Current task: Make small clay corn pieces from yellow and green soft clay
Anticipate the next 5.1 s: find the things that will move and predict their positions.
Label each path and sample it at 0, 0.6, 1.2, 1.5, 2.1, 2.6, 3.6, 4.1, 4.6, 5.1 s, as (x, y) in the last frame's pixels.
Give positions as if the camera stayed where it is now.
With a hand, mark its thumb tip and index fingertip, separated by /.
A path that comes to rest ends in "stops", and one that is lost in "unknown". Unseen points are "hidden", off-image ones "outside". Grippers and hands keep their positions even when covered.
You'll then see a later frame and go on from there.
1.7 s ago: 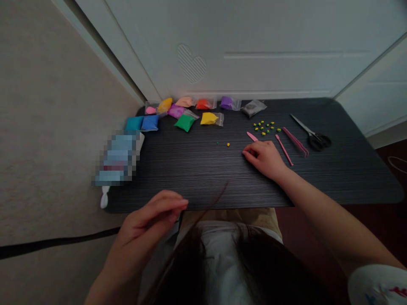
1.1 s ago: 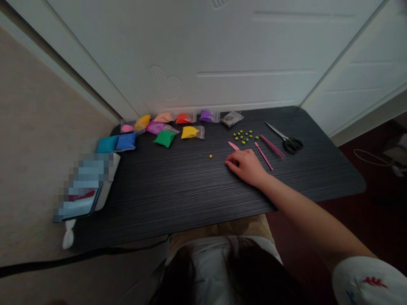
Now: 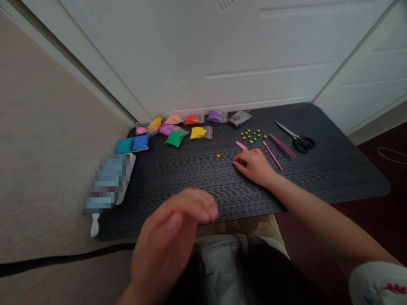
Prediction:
small green clay piece: hidden hidden (235, 156) (233, 158) (231, 158) (225, 157) (223, 162) stops
right hand: (236, 163)/(236, 164) (237, 167)/(233, 162) (241, 161)/(236, 156) (238, 163)/(234, 159) (234, 159)/(233, 160) (229, 162)/(227, 158) stops

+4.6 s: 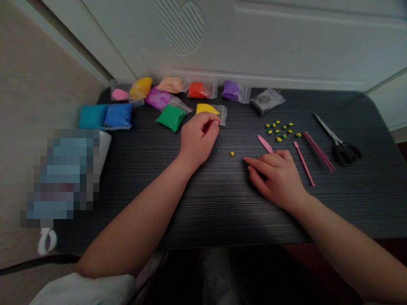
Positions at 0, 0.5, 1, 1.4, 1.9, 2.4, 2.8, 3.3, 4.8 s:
right hand: (251, 171)/(244, 161) (249, 173)/(242, 164) (248, 174)/(241, 164) (248, 174)/(241, 164) (248, 174)/(241, 165) (248, 174)/(241, 166) (250, 171)/(245, 163) (247, 163)/(241, 160) unknown

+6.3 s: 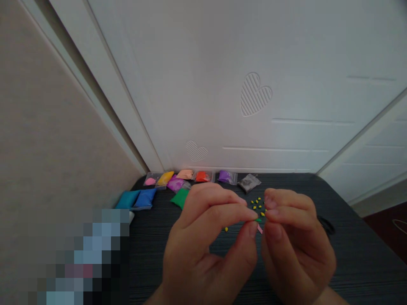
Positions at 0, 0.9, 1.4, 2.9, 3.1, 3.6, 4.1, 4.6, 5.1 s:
small green clay piece: (260, 220) (259, 216) (265, 219) (253, 217) (251, 218) stops
left hand: (241, 221)/(257, 222) (243, 222)/(258, 215) (248, 227)/(267, 223) (245, 218)/(250, 219) (245, 219)/(249, 221) (244, 219)/(250, 220) (244, 217)/(249, 221) stops
right hand: (269, 228)/(270, 218) (261, 222)/(264, 213) (265, 224)/(268, 216) (260, 226)/(255, 214) (259, 226)/(253, 216) (256, 226)/(252, 219) (255, 228)/(252, 219) (255, 227)/(252, 217) (263, 226)/(253, 223)

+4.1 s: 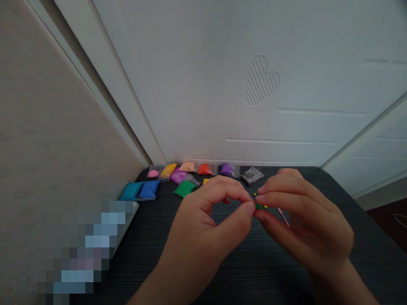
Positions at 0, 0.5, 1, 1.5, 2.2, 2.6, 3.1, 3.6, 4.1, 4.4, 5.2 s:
small green clay piece: (258, 206) (258, 205) (255, 205) (259, 206) (260, 205) (268, 201) (281, 203) (298, 208) hidden hidden (233, 219)
left hand: (250, 205)/(256, 208) (250, 205)/(257, 207) (248, 204)/(255, 209) (254, 211)/(258, 203) (253, 209)/(259, 206) (235, 191)/(249, 194) (236, 192)/(249, 195) (232, 191)/(249, 197) (224, 212)/(228, 206) (220, 219)/(223, 219) (226, 214)/(225, 209)
right hand: (261, 216)/(260, 206) (261, 215)/(260, 204) (269, 214)/(260, 211) (267, 214)/(265, 208) (265, 218)/(261, 203) (269, 203)/(268, 198) (271, 204)/(281, 206) (304, 211)/(300, 209) (279, 209)/(274, 206) (248, 211)/(243, 210) (238, 221)/(233, 217)

